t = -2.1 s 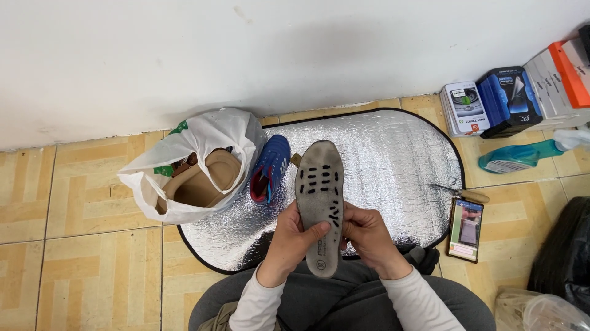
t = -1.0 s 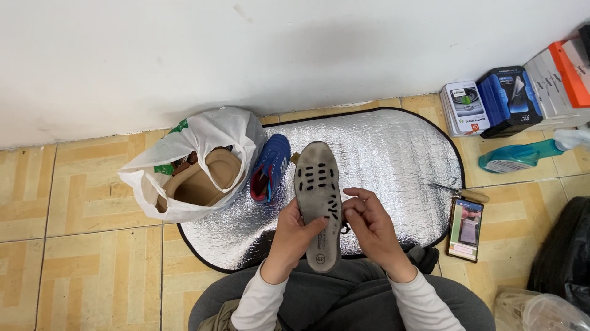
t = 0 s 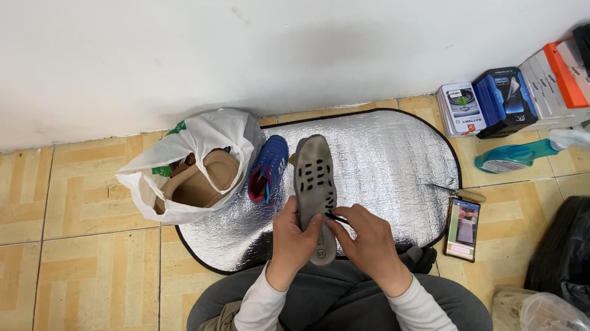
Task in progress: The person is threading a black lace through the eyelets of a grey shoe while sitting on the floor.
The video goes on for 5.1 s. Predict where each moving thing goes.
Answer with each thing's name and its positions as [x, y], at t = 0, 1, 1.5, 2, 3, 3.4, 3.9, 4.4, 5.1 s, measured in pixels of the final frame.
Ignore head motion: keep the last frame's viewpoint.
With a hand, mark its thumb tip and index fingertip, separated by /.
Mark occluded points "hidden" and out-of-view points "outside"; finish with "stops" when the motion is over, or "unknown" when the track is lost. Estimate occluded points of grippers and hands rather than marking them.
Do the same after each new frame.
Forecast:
grey perforated shoe insole: [315, 195] [292, 181] [281, 178] [286, 185] [292, 192] [294, 195] [310, 201] [321, 201] [312, 201]
black shoelace: [336, 218] [355, 268] [336, 272] [316, 277] [342, 245] [338, 231] [343, 218] [351, 222] [338, 213]
left hand: [318, 218]/[316, 201] [299, 193]/[292, 188] [287, 188]/[277, 179] [292, 189]/[289, 178] [321, 211]/[308, 190] [328, 215]/[319, 199] [338, 222]/[337, 208] [340, 222]/[343, 216] [338, 223]/[330, 205]
right hand: [334, 223]/[335, 212] outside unknown

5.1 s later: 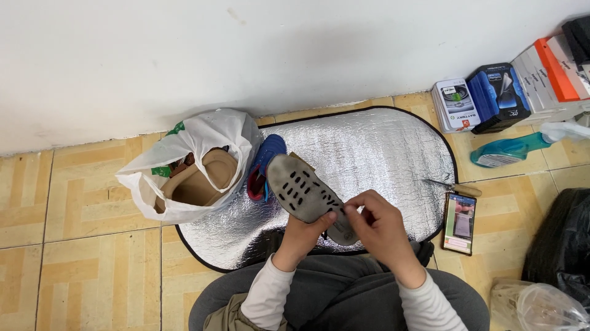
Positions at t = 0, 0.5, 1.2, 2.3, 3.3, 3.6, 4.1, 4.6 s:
grey perforated shoe insole: [310, 197] [312, 205] [316, 208] [300, 199] [298, 202] [298, 202] [304, 206] [306, 208]
black shoelace: [336, 208] [334, 212] [350, 222] [336, 200] [328, 218] [325, 230] [337, 223] [334, 227]
left hand: [335, 217]/[328, 200] [334, 223]/[329, 203] [345, 228]/[342, 210] [328, 212]/[317, 197] [329, 215]/[323, 201] [329, 216]/[322, 202] [335, 224]/[329, 208] [335, 226]/[330, 206]
right hand: [352, 209]/[348, 207] [345, 209]/[342, 211] [346, 204]/[341, 204] [341, 207]/[336, 215] [332, 213]/[324, 191] [336, 213]/[338, 186] [345, 196]/[333, 196] [341, 203]/[326, 202]

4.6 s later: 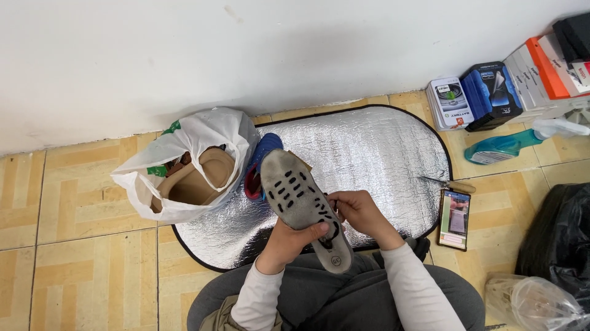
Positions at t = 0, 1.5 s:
grey perforated shoe insole: [303, 206] [220, 207]
black shoelace: [332, 225] [351, 188]
left hand: [332, 224]/[327, 204] [234, 222]/[230, 204]
right hand: [339, 201]/[323, 200] [454, 175]/[450, 163]

